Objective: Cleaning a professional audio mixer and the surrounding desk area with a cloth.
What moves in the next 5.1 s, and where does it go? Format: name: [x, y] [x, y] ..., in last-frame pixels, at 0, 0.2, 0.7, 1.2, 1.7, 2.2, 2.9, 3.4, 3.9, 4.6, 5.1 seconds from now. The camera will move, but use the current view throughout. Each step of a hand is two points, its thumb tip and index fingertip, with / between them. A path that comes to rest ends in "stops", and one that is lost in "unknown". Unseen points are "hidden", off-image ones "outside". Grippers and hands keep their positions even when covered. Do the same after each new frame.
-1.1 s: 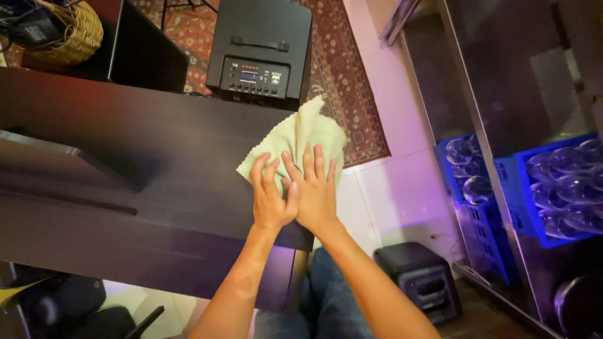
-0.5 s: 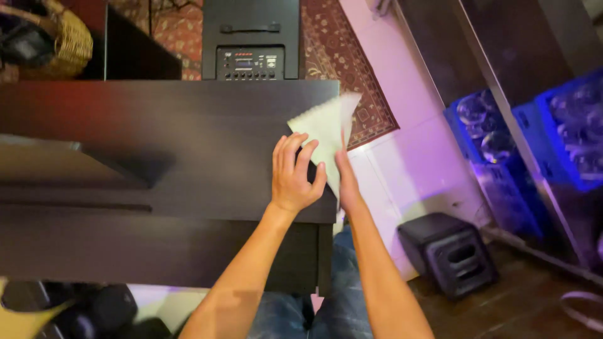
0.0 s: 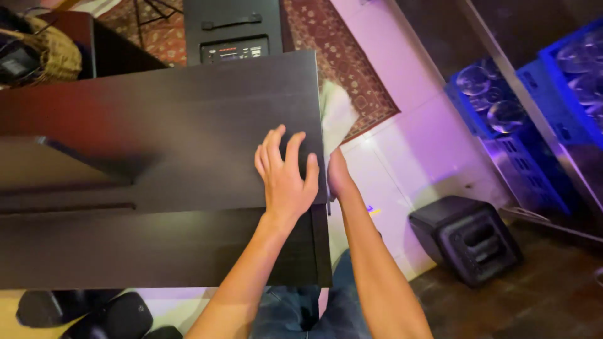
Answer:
pale green cleaning cloth: [336, 118] [329, 142] [325, 157] [325, 164] [325, 196] [326, 228] [321, 218] [351, 243] [341, 258] [268, 243] [293, 145]
left hand: [312, 158]/[300, 134] [312, 142]/[298, 120] [310, 147]/[297, 127] [311, 149]/[297, 128] [309, 146]/[296, 125] [304, 167]/[295, 146] [286, 215]/[290, 196] [306, 219]/[322, 224] [288, 264]/[292, 255] [188, 249]/[199, 239] [299, 166]/[297, 151]
right hand: [328, 143]/[311, 140] [329, 168]/[318, 157] [320, 173]/[309, 165] [324, 181]/[314, 175] [322, 216]/[316, 204] [327, 234]/[320, 221] [311, 232]/[311, 227] [391, 250]/[367, 234] [425, 219]/[374, 217] [324, 189]/[315, 186] [314, 146]/[264, 87]

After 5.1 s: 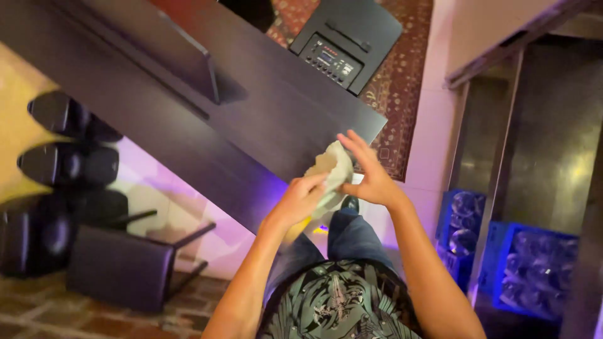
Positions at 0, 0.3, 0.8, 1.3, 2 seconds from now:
pale green cleaning cloth: [332, 172] [356, 183] [363, 166] [346, 162] [457, 24]
left hand: [325, 185]/[329, 175] [341, 184]/[335, 162] [322, 182]/[324, 183] [301, 162]/[305, 154] [418, 61]/[416, 59]
right hand: [342, 181]/[345, 135] [370, 167]/[361, 167] [395, 132]/[381, 141] [382, 152]/[375, 139] [480, 23]/[468, 4]

